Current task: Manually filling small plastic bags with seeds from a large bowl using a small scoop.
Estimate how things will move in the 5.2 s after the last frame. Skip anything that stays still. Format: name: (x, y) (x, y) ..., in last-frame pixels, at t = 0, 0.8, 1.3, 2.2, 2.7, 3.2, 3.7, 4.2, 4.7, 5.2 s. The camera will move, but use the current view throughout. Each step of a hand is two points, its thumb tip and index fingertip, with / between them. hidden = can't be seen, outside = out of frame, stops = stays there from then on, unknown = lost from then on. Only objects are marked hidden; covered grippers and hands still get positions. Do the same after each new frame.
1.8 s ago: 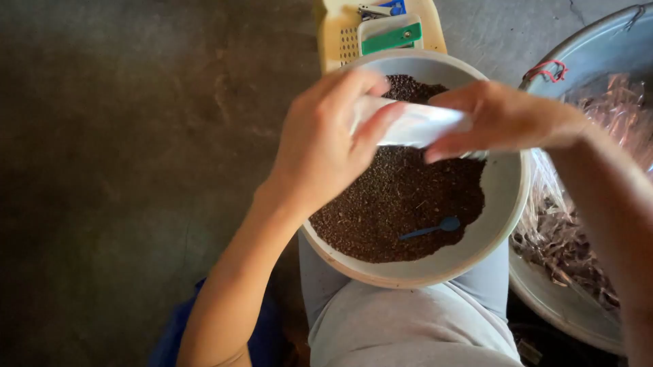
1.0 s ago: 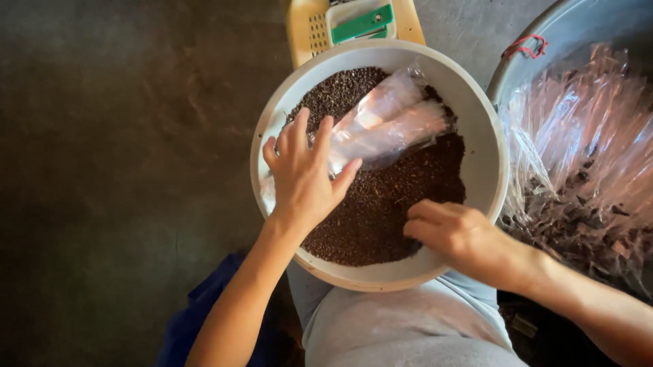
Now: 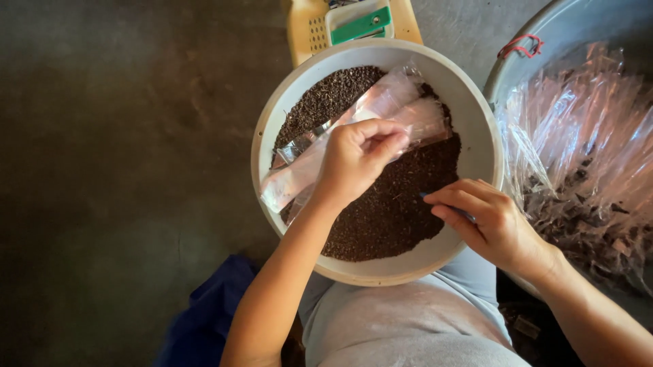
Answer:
stack of clear plastic bags: (345, 131) (339, 154) (335, 166) (334, 143) (356, 145) (342, 152) stops
small blue scoop: (449, 207) (414, 208) (414, 208) (414, 208) (414, 208) (443, 195) (477, 178) (380, 207) (443, 166) (461, 163)
small clear plastic bag: hidden hidden hidden hidden hidden hidden (376, 165) (414, 211) (388, 224) (389, 210)
left hand: (407, 141)/(407, 132) (426, 167)/(386, 85) (404, 146)/(403, 142) (313, 133)/(290, 118) (369, 161)/(352, 114) (433, 166)/(424, 176) (405, 151)/(402, 155) (417, 222)/(416, 207) (409, 226)/(389, 217) (417, 172)/(378, 151)
right hand: (438, 211)/(427, 200) (432, 246)/(419, 200) (470, 165)/(473, 132) (396, 140)/(389, 120) (445, 198)/(417, 196) (445, 201)/(449, 194) (475, 171)/(479, 169) (424, 184)/(414, 181) (448, 139)/(439, 158) (395, 195)/(389, 196)

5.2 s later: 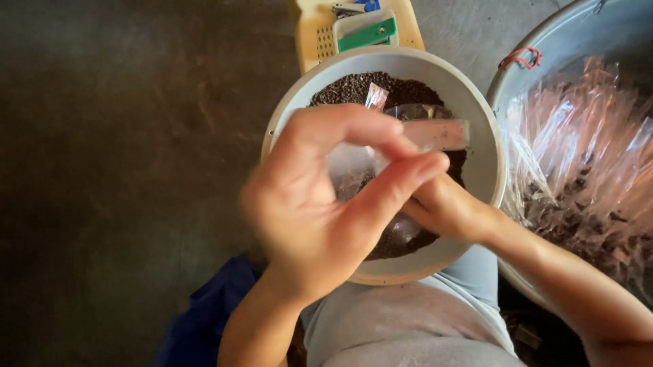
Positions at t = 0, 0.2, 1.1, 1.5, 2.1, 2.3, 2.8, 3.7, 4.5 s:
small blue scoop: (468, 163) (479, 160) (454, 203) (443, 221) (499, 123) (507, 129) (483, 138) (448, 150) (433, 155)
small clear plastic bag: (408, 194) (434, 149) (473, 107) (405, 178) (454, 140) (449, 130) (587, 88) hidden hidden
small clear plastic bag: hidden hidden hidden hidden hidden hidden hidden (418, 134) (412, 194)
left hand: (435, 159)/(399, 138) (452, 180)/(447, 147) (472, 150)/(473, 107) (398, 116)/(410, 101) (441, 150)/(438, 138) (442, 152)/(445, 137) (449, 117)/(452, 120) (427, 136)/(412, 109) (434, 227)/(410, 205)
right hand: (403, 192)/(397, 193) (515, 152)/(459, 138) (511, 72)/(510, 76) (446, 187)/(421, 177) (454, 140)/(454, 142) (471, 139)/(465, 142) (584, 145)/(588, 149) (441, 142)/(439, 139) (415, 179)/(413, 183)

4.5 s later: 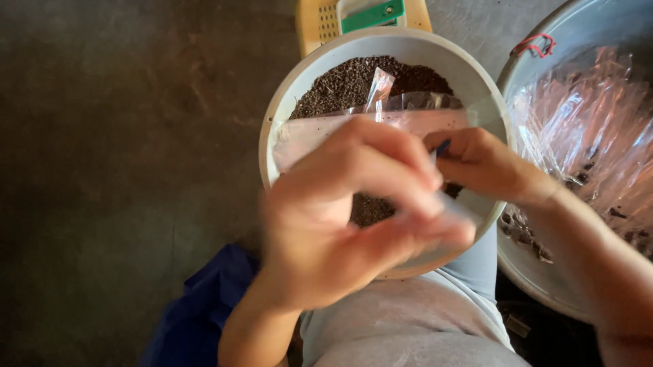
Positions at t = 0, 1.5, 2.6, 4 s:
small blue scoop: (442, 149) hidden (461, 195) (564, 127)
small clear plastic bag: (439, 199) (407, 138) (404, 153) hidden
left hand: (462, 236)/(438, 212) (391, 105)/(397, 97) (374, 115)/(380, 119) (444, 121)/(446, 119)
right hand: (422, 174)/(420, 178) (515, 202)/(446, 194) (436, 193)/(434, 190) (583, 102)/(548, 116)

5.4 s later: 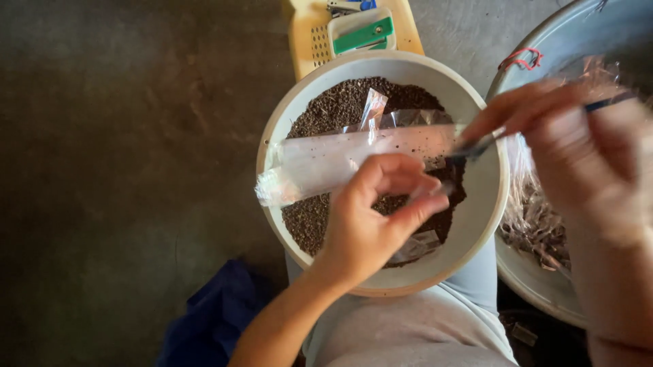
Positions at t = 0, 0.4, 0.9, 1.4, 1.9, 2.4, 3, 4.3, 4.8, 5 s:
small blue scoop: (520, 131) (463, 181) (464, 166) (465, 154) (535, 162) (586, 167) (411, 162) (422, 247) (431, 173) (480, 159)
small clear plastic bag: (420, 229) (438, 180) (393, 138) (425, 167) (381, 137) (585, 133) hidden hidden hidden hidden
small clear plastic bag: hidden hidden hidden hidden hidden hidden (396, 231) (391, 171) (399, 166) (429, 173)
left hand: (445, 206)/(421, 171) (462, 201)/(441, 156) (396, 158)/(399, 143) (415, 176)/(417, 162) (341, 94)/(348, 94) (423, 170)/(431, 167) (401, 251)/(366, 243) (385, 136)/(393, 124) (397, 154)/(405, 149) (425, 179)/(423, 171)
right hand: (526, 131)/(483, 144) (455, 185)/(430, 168) (450, 174)/(420, 160) (420, 167)/(425, 163) (441, 190)/(437, 185) (569, 163)/(582, 147) (397, 180)/(392, 185) (432, 231)/(400, 222) (410, 170)/(426, 149) (439, 166)/(440, 172)

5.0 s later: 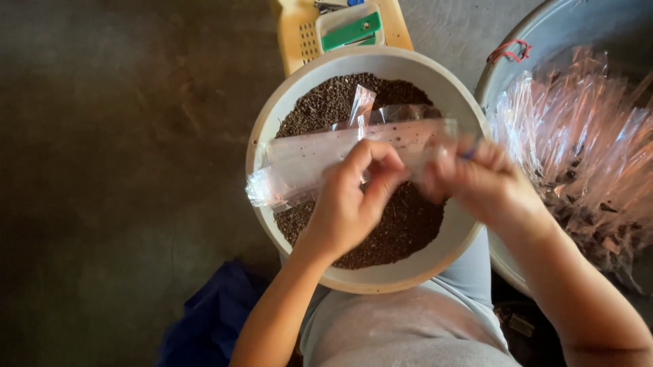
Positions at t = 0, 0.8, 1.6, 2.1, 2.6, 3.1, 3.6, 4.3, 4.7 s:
small blue scoop: (467, 153) hidden hidden (446, 175) (444, 167) (436, 181) (430, 193) (472, 147) (493, 158)
small clear plastic bag: (416, 168) (583, 132) hidden hidden hidden hidden hidden hidden hidden
small clear plastic bag: hidden hidden (342, 253) (400, 216) (416, 165) (391, 165) (417, 165) (429, 165) (418, 129)
left hand: (412, 174)/(409, 166) (426, 172)/(430, 161) (364, 248)/(318, 243) (429, 221)/(406, 198) (466, 202)/(435, 109) (372, 150)/(374, 121) (396, 175)/(409, 177) (415, 172)/(429, 156) (359, 70)/(368, 71)
right hand: (427, 161)/(429, 168) (567, 168)/(577, 166) (392, 175)/(392, 185) (456, 157)/(443, 169) (440, 159)/(430, 157) (423, 223)/(396, 226) (425, 138)/(419, 150) (445, 164)/(438, 159) (486, 189)/(482, 191)

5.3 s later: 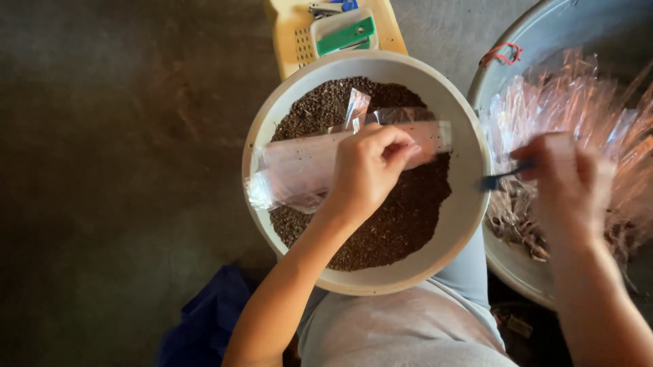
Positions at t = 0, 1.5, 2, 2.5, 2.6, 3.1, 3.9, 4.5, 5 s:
small blue scoop: (512, 171) hidden hidden hidden hidden (571, 173) (548, 164) (509, 150) (547, 166)
small clear plastic bag: (393, 158) (467, 130) (422, 152) (403, 203) (420, 163) (540, 97) hidden hidden hidden
small clear plastic bag: hidden hidden hidden hidden hidden hidden (339, 264) (406, 213) (421, 159)
left hand: (415, 147)/(414, 143) (404, 184)/(411, 191) (398, 173)/(418, 172) (408, 181)/(407, 169) (418, 187)/(418, 167) (417, 154)/(422, 150) (371, 262)/(316, 256) (429, 222)/(402, 186) (357, 164)/(375, 148)
right hand: (543, 138)/(518, 143) (517, 87)/(514, 111) (423, 143)/(424, 145) (425, 189)/(424, 200) (422, 171)/(426, 173) (552, 159)/(551, 160) (383, 188)/(372, 193) (517, 152)/(472, 164) (518, 149)/(489, 169)

